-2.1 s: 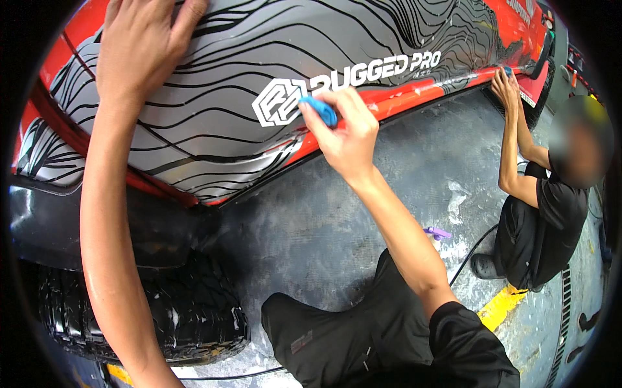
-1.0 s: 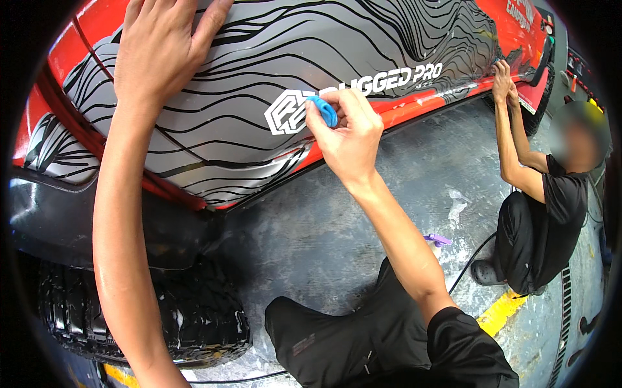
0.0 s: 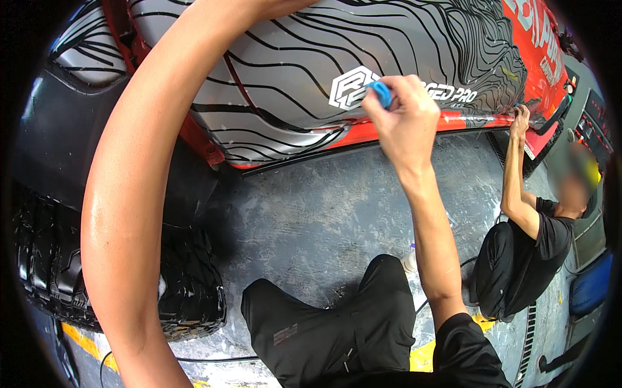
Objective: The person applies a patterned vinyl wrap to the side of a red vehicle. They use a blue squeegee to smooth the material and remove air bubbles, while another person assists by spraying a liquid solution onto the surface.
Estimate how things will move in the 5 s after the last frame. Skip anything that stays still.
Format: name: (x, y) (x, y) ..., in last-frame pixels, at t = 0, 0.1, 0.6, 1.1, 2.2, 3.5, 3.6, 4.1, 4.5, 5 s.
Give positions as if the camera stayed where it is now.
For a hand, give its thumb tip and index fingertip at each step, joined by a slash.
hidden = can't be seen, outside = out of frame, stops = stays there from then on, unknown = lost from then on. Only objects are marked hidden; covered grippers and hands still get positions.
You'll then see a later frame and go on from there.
blue squeegee: (380, 93) (380, 95) (375, 94) (381, 91) (378, 90) (382, 79) (362, 93) (370, 97) (358, 101) (418, 77)
right hand: (373, 93)/(381, 87) (375, 93)/(382, 88) (364, 93)/(373, 86) (370, 92)/(380, 87) (370, 82)/(379, 76) (370, 71)/(382, 67) (350, 89)/(360, 80) (359, 95)/(368, 87) (347, 98)/(357, 92) (406, 68)/(416, 63)

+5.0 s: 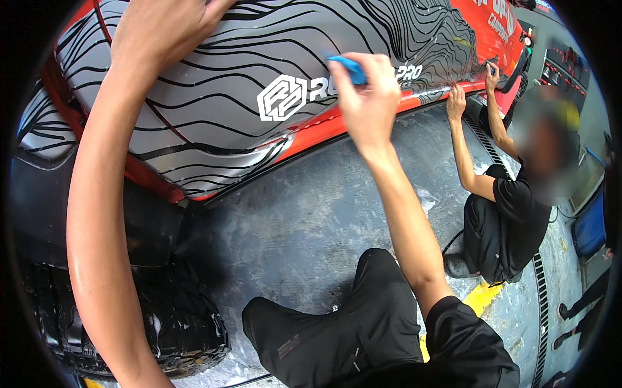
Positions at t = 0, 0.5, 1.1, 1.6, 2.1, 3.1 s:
blue squeegee: (349, 69) (339, 104) (325, 107) (336, 105) (328, 108) (337, 109)
right hand: (334, 64)/(344, 56) (327, 102)/(335, 92) (314, 106)/(322, 98) (326, 100)/(336, 96) (316, 105)/(324, 98) (326, 103)/(334, 98)

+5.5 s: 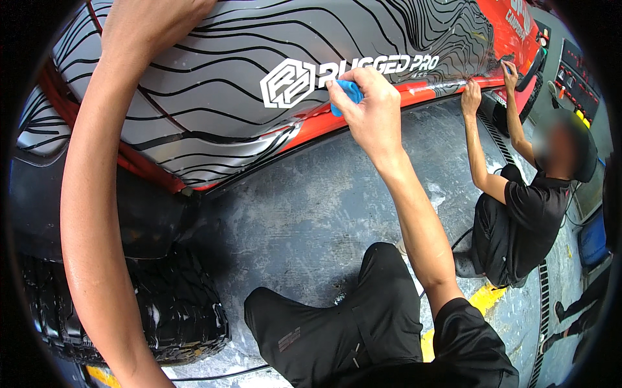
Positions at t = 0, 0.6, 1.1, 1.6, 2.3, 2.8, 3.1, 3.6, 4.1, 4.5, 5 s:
blue squeegee: (346, 95) (348, 93) (339, 92) (337, 87) (350, 84) (375, 64) (351, 77) (356, 80) (359, 83) (351, 95) (369, 75)
right hand: (332, 85)/(344, 84) (335, 84)/(346, 82) (329, 87)/(339, 80) (325, 83)/(334, 77) (340, 78)/(346, 71) (363, 56)/(373, 54) (340, 70)/(347, 63) (346, 71)/(353, 65) (346, 74)/(355, 69) (339, 91)/(347, 84) (356, 69)/(364, 61)

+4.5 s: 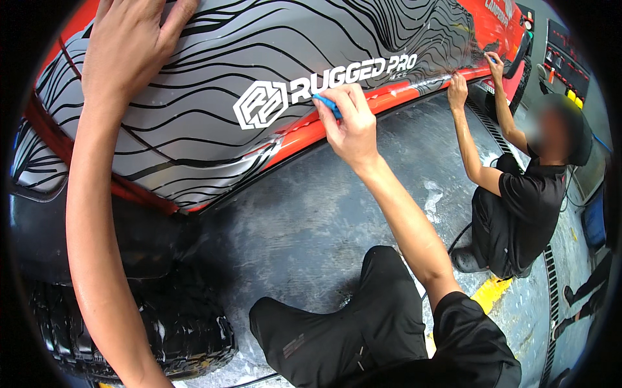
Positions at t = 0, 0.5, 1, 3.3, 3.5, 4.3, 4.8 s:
blue squeegee: (328, 106) (343, 84) (343, 81) (345, 97) (346, 86) (347, 90) (357, 79)
right hand: (316, 104)/(323, 95) (331, 79)/(337, 71) (330, 76)/(336, 71) (336, 91)/(341, 81) (334, 86)/(339, 76) (338, 86)/(342, 76) (347, 77)/(355, 68)

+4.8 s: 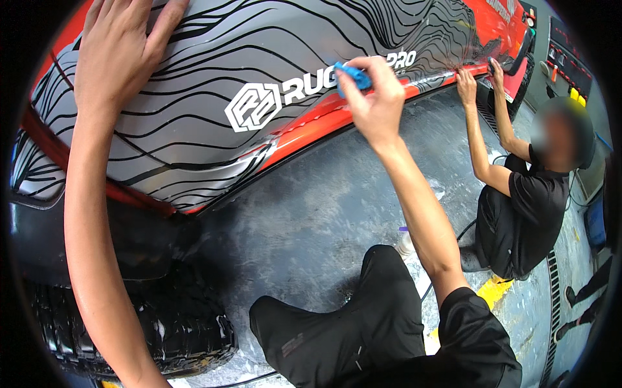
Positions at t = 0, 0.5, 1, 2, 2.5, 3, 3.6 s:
blue squeegee: (353, 78) (350, 91) (352, 87) (357, 93) (344, 87) stops
left hand: (176, 0)/outside outside outside outside (179, 1)/outside outside (174, 1)/outside
right hand: (342, 76)/(350, 67) (338, 85)/(345, 78) (341, 82)/(346, 72) (343, 81)/(354, 72) (332, 76)/(346, 72) stops

